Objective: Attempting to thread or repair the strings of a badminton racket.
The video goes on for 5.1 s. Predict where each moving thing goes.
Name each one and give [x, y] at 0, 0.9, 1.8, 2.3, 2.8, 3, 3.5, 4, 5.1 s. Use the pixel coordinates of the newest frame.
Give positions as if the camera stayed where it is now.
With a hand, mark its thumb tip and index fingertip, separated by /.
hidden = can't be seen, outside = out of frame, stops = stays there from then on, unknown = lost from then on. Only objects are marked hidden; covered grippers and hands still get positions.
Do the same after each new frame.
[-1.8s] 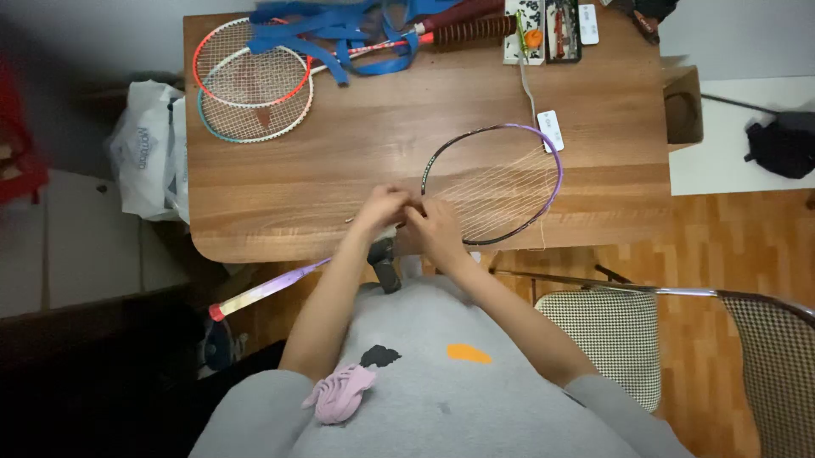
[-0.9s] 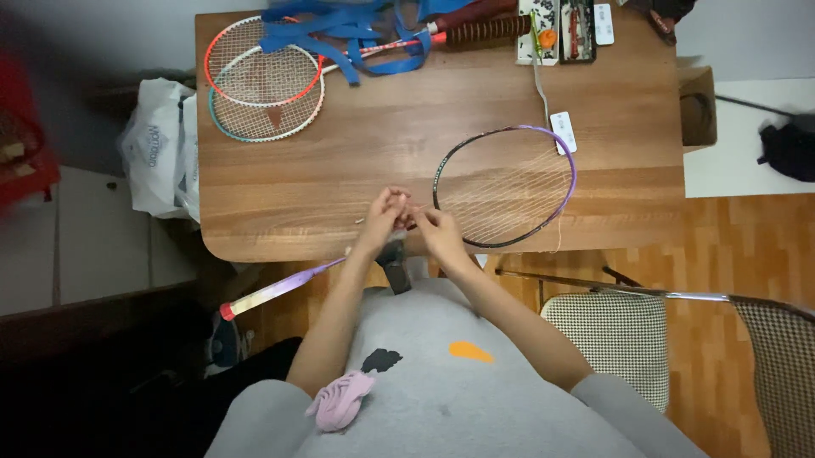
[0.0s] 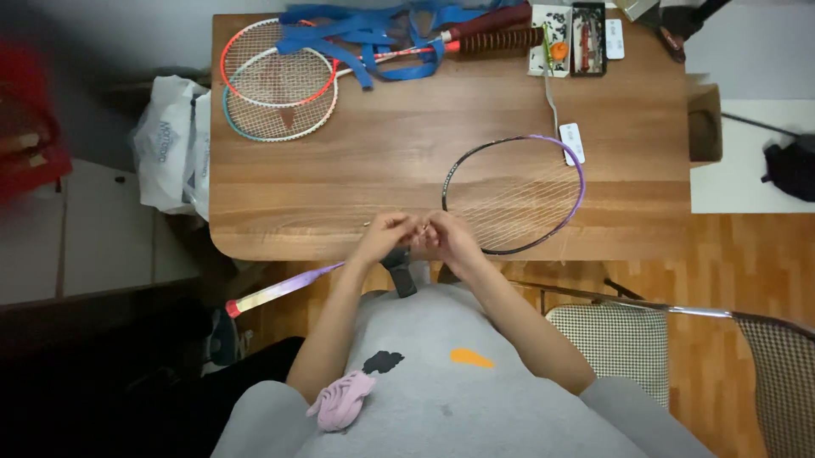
thin pale racket string: [423, 229] [387, 231] [341, 254] [423, 244] [378, 248] [425, 252] [300, 214] [425, 252] [331, 228]
left hand: [414, 220]/[420, 229] [347, 218]/[355, 244] [209, 294]/[218, 291] [403, 261]/[410, 265] [276, 235]/[274, 236] [391, 256]/[396, 252] [141, 262]/[160, 263] [391, 272]/[396, 258] [196, 231]/[201, 232]
right hand: [434, 214]/[425, 224] [413, 213]/[412, 227] [416, 218]/[412, 223] [370, 298]/[356, 285] [397, 241]/[392, 241] [366, 319]/[357, 322] [443, 191]/[428, 196] [351, 329]/[348, 323] [408, 224]/[398, 215]

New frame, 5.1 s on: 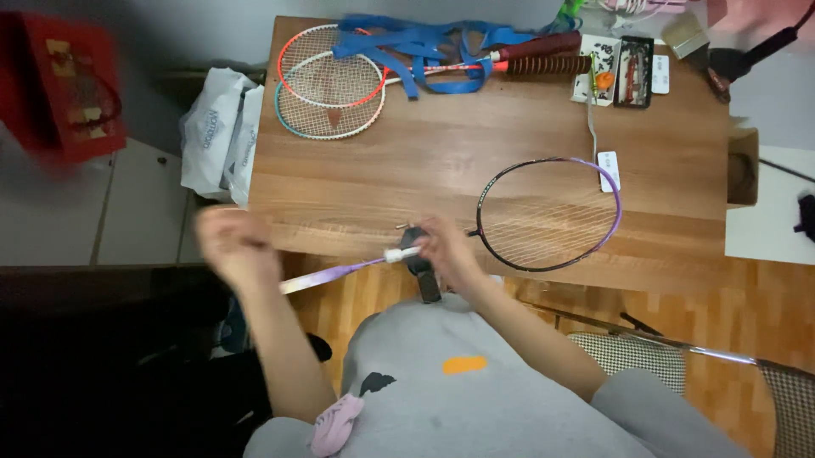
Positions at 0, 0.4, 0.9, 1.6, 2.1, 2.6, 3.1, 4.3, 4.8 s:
thin pale racket string: [357, 232] [445, 263] [355, 232] [440, 267] [439, 244] [443, 259] [345, 230] [419, 249] [383, 250]
left hand: [232, 221]/[237, 223] [316, 228]/[316, 222] [227, 222]/[238, 228] [367, 257]/[377, 242] [343, 227]/[348, 216] [446, 244]/[450, 253] [202, 222]/[213, 221] [372, 238]/[378, 229] [385, 210]/[389, 197]
right hand: [430, 236]/[420, 226] [392, 285]/[380, 280] [436, 229]/[428, 223] [371, 306]/[364, 310] [452, 241]/[451, 246] [419, 276]/[414, 282] [456, 232]/[450, 221] [458, 236]/[452, 249] [412, 266]/[407, 271]

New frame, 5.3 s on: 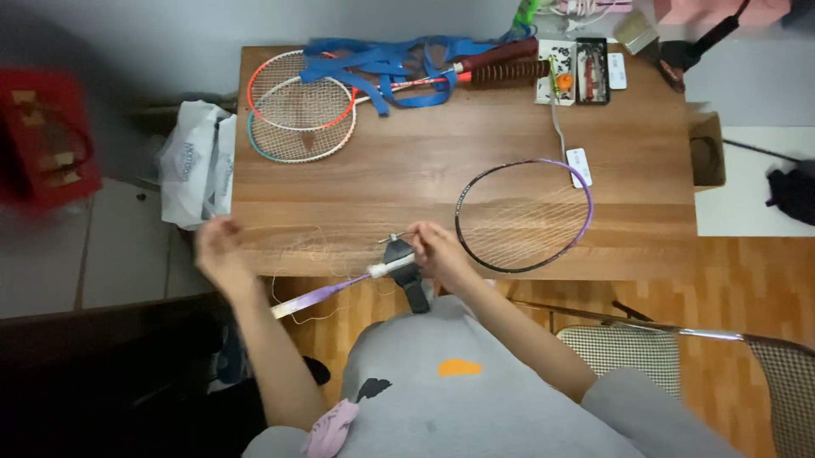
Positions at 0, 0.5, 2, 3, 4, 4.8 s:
thin pale racket string: [325, 244] [327, 238] [664, 224] [622, 241] [626, 240] [610, 237]
left hand: [220, 226]/[227, 223] [320, 231]/[318, 229] [595, 194]/[598, 194] [588, 203]/[603, 199] [603, 204]/[613, 194] [574, 201]/[584, 195]
right hand: [428, 222]/[416, 227] [579, 193]/[582, 188] [795, 237]/[771, 243] outside outside outside

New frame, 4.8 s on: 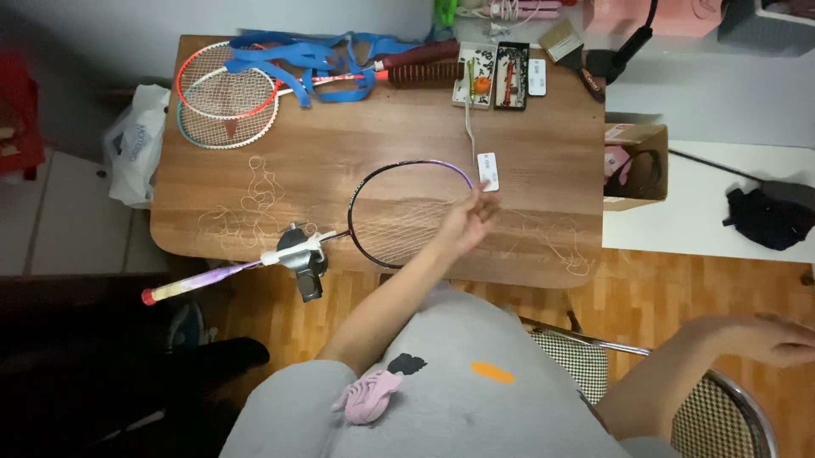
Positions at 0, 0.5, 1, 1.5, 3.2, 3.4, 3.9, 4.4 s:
thin pale racket string: [535, 239] [510, 243] [557, 250] [530, 249] [553, 235] [560, 237] [495, 202] [481, 203]
left hand: [488, 201]/[500, 195] [535, 328]/[548, 327] [512, 216]/[517, 213] [513, 285]/[526, 283] [496, 187]/[511, 178] [521, 229]/[530, 233] [440, 224]/[444, 216] [297, 218]/[294, 215]
right hand: [796, 329]/[814, 319] [548, 232]/[542, 230] [719, 263]/[692, 264] [596, 223]/[591, 223] unknown

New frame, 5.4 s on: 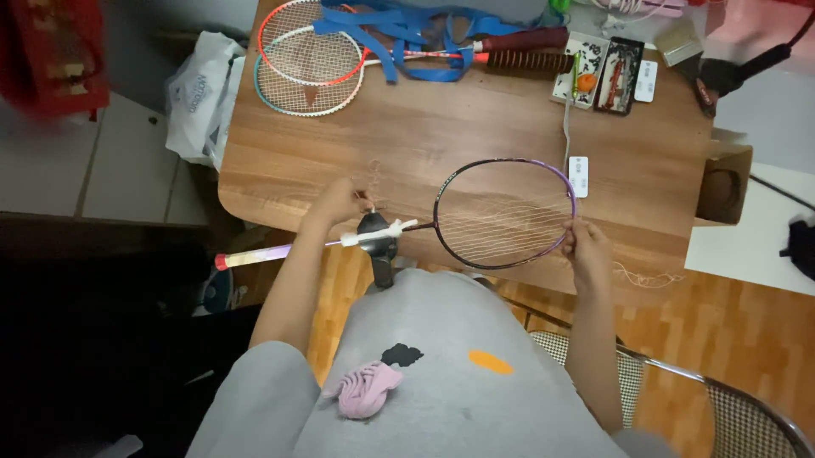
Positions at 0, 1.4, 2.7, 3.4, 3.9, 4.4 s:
thin pale racket string: [560, 226] [533, 226] [633, 305] [592, 296] [536, 263] [496, 240]
left hand: [371, 205]/[369, 201] [279, 168]/[276, 156] [585, 294]/[603, 291] [592, 389]/[605, 393] [432, 212]/[428, 199] [422, 258]/[427, 263]
right hand: [576, 220]/[566, 227] [600, 223]/[591, 226] [755, 292]/[733, 292] [609, 285]/[597, 276] outside [526, 238]/[532, 225]

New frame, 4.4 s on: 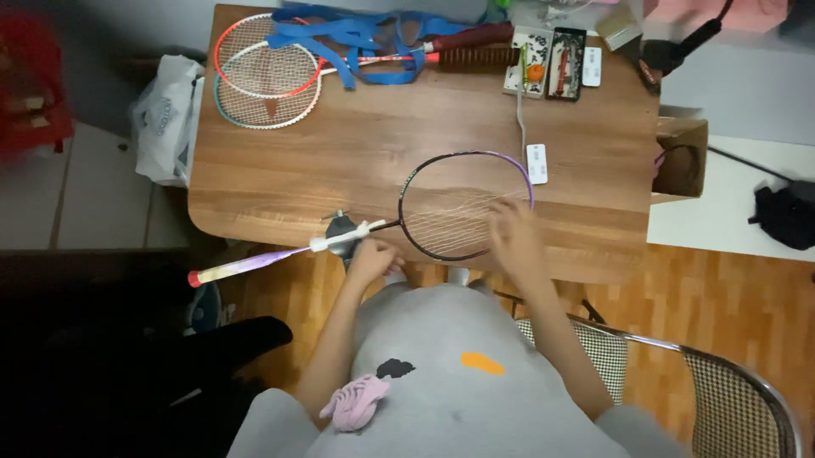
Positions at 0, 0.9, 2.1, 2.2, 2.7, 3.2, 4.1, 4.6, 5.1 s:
thin pale racket string: [465, 226] [409, 229] [396, 257] [392, 267] [375, 267] [362, 274] [372, 269] [363, 275] [365, 277]
left hand: [394, 251]/[400, 255] [397, 234]/[392, 226] [397, 283]/[397, 260] [378, 269]/[387, 255] [363, 276]/[370, 273] [335, 303]/[356, 305] [304, 296]/[295, 274] [345, 288]/[352, 297] [337, 298]/[352, 298]
right hand: [488, 219]/[494, 207] [405, 224]/[409, 219] [379, 256]/[373, 241] [386, 288]/[370, 278] [374, 282]/[371, 289] [357, 308]/[350, 307] [356, 300]/[354, 302] [383, 251]/[371, 243] [333, 357]/[330, 351]

